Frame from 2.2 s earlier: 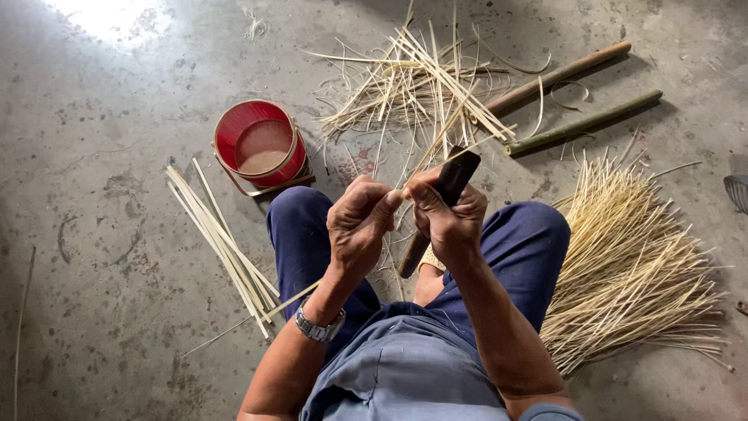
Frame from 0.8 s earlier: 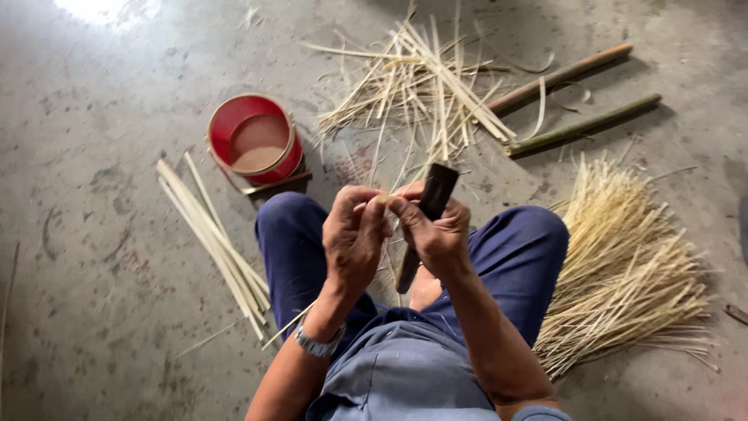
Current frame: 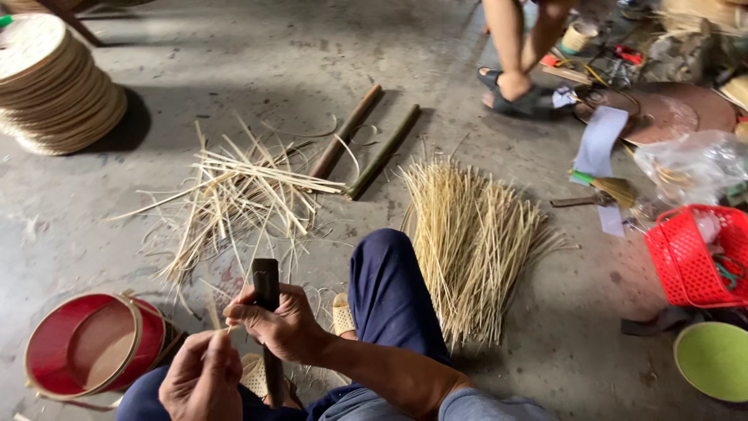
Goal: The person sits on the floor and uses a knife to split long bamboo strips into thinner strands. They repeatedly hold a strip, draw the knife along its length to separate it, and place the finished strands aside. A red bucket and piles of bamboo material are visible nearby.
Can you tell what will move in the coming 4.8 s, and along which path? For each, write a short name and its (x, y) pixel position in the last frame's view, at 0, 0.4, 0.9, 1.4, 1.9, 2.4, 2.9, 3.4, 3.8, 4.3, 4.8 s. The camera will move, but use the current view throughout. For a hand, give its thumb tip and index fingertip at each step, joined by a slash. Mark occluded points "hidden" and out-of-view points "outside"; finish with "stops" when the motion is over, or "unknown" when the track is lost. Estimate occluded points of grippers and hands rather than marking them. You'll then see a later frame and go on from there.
dark-bladed knife with wooden handle: (270, 327) (263, 328) (266, 336) (268, 330) (265, 332) (251, 348) (250, 351) (262, 329) (267, 321) (258, 332) (264, 323)
long thin bamboo strip: (226, 329) (215, 324) (215, 351) (231, 327) (223, 336) (197, 354) (199, 357) (221, 337) stops
left hand: (214, 337)/(220, 334) (215, 336)/(213, 333) (186, 342)/(208, 343) (217, 330)/(221, 319) (229, 341)/(226, 333) (183, 366)/(181, 369) (200, 370)/(193, 368) (209, 358)/(211, 352) (185, 344)/(195, 342) (190, 342)/(190, 350) (206, 351)/(209, 351)
right hand: (236, 314)/(233, 313) (225, 321)/(223, 323) (228, 332)/(223, 334) (234, 334)/(235, 338) (231, 325)/(227, 330) (218, 331)/(214, 341) (222, 324)/(215, 329) (236, 304)/(235, 309) (246, 290)/(244, 298) (233, 305)/(234, 310) (243, 290)/(243, 296)

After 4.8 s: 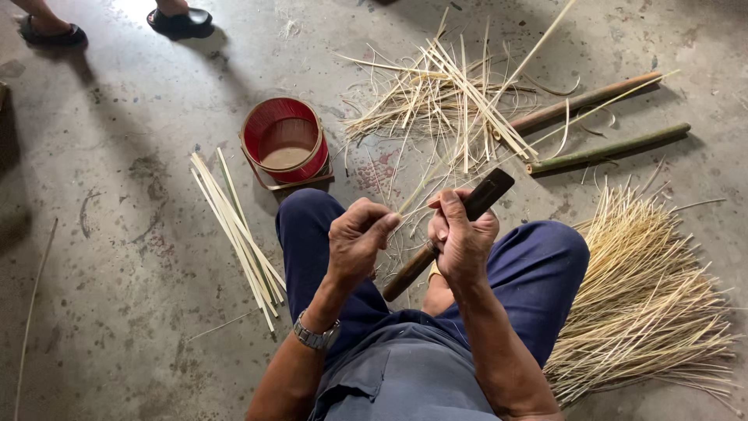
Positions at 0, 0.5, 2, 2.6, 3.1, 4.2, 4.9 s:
dark-bladed knife with wooden handle: (448, 233) (433, 238) (438, 193) (460, 163) (563, 104) (424, 233) (436, 228)
long thin bamboo strip: (409, 215) (404, 207) (380, 195) (391, 203) (400, 235) (403, 206) (407, 208)
left hand: (396, 219)/(396, 220) (400, 215)/(395, 208) (368, 200)/(376, 200) (384, 210)/(389, 212) (361, 256)/(370, 256) (379, 218)/(373, 209) (364, 205)/(363, 196)
right hand: (451, 194)/(446, 199) (420, 204)/(415, 201) (418, 177)/(420, 169) (440, 144)/(443, 133) (547, 79)/(548, 75) (416, 198)/(411, 202) (438, 191)/(429, 197)

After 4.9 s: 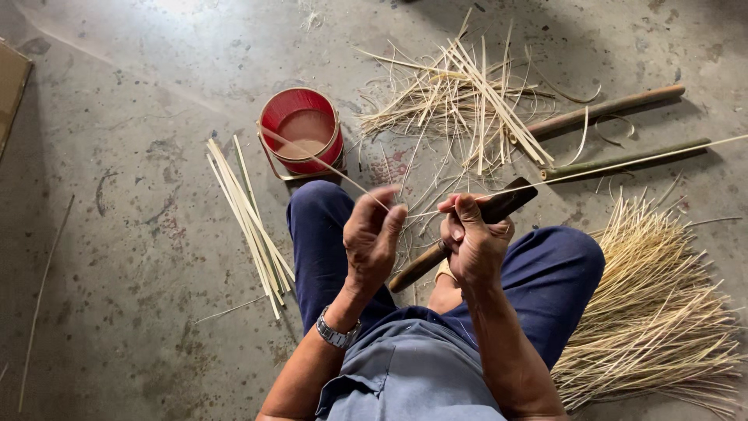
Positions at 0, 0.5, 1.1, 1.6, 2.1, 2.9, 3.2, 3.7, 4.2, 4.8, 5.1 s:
dark-bladed knife with wooden handle: (463, 233) (488, 233) (467, 241) (480, 242) (487, 248) (467, 250) (459, 248) (486, 252) (502, 254) (492, 251) (484, 263)
long thin bamboo strip: (435, 212) (449, 209) (444, 214) (456, 215) (456, 214) (454, 213) (443, 217) (470, 220) (485, 220) (480, 216) (474, 230)
left hand: (391, 205)/(391, 197) (406, 205)/(410, 197) (430, 208)/(428, 206) (418, 199)/(422, 198) (435, 207)/(436, 194) (446, 213)/(450, 202) (412, 193)/(416, 183) (437, 190)/(444, 191) (471, 199)/(472, 188) (455, 207)/(458, 206) (446, 217)/(448, 204)
right hand: (467, 196)/(457, 201) (501, 196)/(488, 200) (453, 214)/(445, 213) (483, 210)/(470, 215) (486, 216)/(474, 213) (466, 220)/(457, 216) (461, 214)/(447, 215) (503, 215)/(489, 218) (507, 221)/(486, 224) (500, 217)/(487, 222) (497, 231)/(484, 234)

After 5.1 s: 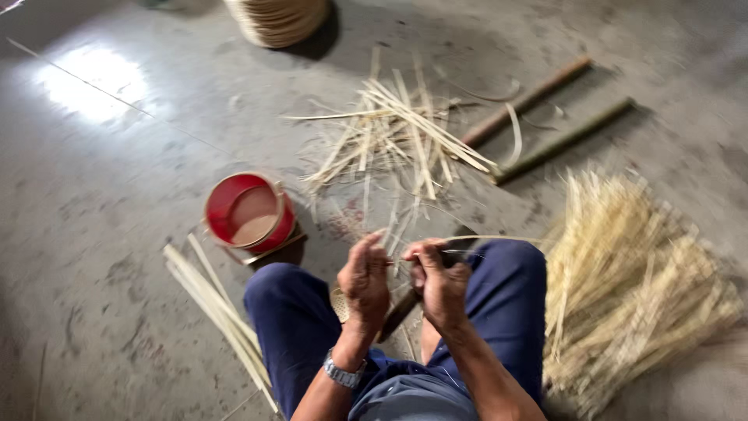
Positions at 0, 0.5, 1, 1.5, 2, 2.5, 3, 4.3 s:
dark-bladed knife with wooden handle: (425, 282) (423, 291) (436, 284) (454, 265) (603, 246) (603, 315) (458, 293) (428, 291)
long thin bamboo strip: (407, 253) (405, 262) (407, 256) (445, 197) (603, 189) hidden hidden hidden
long thin bamboo strip: hidden hidden hidden (395, 294) (395, 294) (395, 294) (395, 294) (355, 209)
left hand: (376, 249)/(376, 236) (362, 253)/(361, 235) (386, 273)/(386, 257) (415, 265)/(416, 243) (378, 267)/(379, 254) (383, 259)/(379, 256) (369, 279)/(366, 278) (363, 266)/(356, 264)
right hand: (428, 247)/(419, 253) (426, 254)/(418, 260) (420, 250)/(414, 247) (438, 226)/(435, 230) (585, 208)/(591, 214) (583, 280)/(579, 292) (449, 255)/(435, 263) (422, 277)/(410, 282)

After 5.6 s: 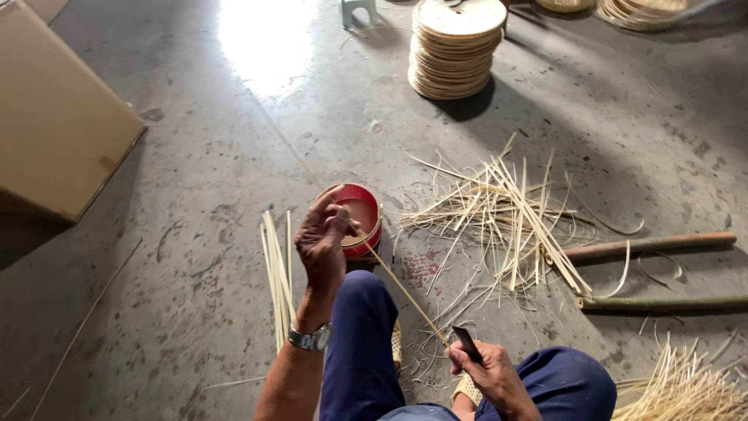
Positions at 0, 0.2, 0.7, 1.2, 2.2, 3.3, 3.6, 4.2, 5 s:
dark-bladed knife with wooden handle: (479, 365) (486, 365) (482, 368) (507, 357) (491, 387) (487, 406) (491, 408) (486, 408) (484, 397)
long thin bamboo strip: (360, 239) (331, 255) (353, 289) (317, 299) (384, 321) (382, 329) (380, 326) (382, 326) (371, 328)
left hand: (343, 212)/(336, 192) (290, 214)/(281, 199) (326, 241)/(276, 222) (434, 348)/(437, 337) (446, 370)/(450, 350) (443, 394)/(447, 370) (440, 401)/(443, 381) (442, 400)/(446, 377) (442, 389)/(444, 375)
right hand: (455, 357)/(449, 360) (458, 358)/(462, 365) (454, 368)/(459, 376) (480, 353)/(484, 352) (474, 394)/(467, 370) (461, 406)/(450, 375) (466, 401)/(447, 370) (459, 414)/(448, 382) (467, 400)/(453, 378)

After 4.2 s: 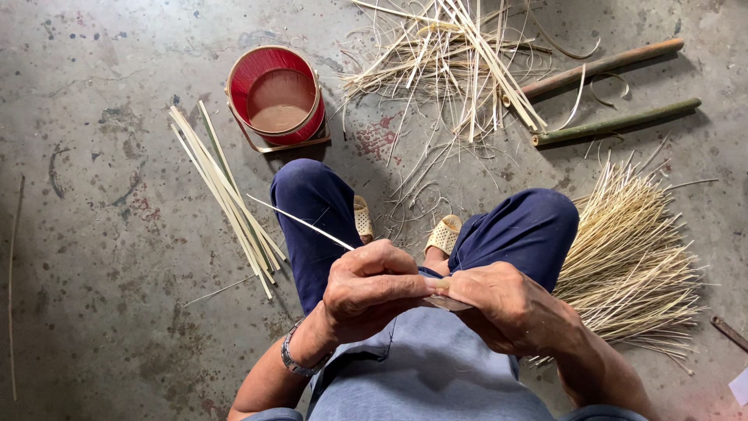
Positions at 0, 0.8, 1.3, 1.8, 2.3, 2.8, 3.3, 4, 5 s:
dark-bladed knife with wooden handle: (479, 302) (472, 289) (455, 275) (454, 265) (466, 267) (470, 264) (462, 266) (498, 241) (485, 258)
long thin bamboo strip: (349, 247) (341, 248) (341, 250) (347, 257) (351, 261) (355, 266) (371, 265) (418, 238) (475, 251)
left hand: (432, 307)/(435, 284) (430, 295)/(431, 282) (428, 282)/(425, 271) (427, 275)/(415, 266) (434, 264)/(421, 256) (420, 264)/(418, 248) (435, 260)/(430, 252) (425, 249)/(428, 235) (442, 256)/(443, 242)
right hand: (451, 314)/(436, 287) (455, 296)/(437, 279) (444, 278)/(437, 267) (440, 263)/(431, 259) (447, 269)/(426, 254) (450, 265)/(448, 265) (447, 271)/(436, 266) (478, 248)/(461, 244) (458, 267)/(452, 257)

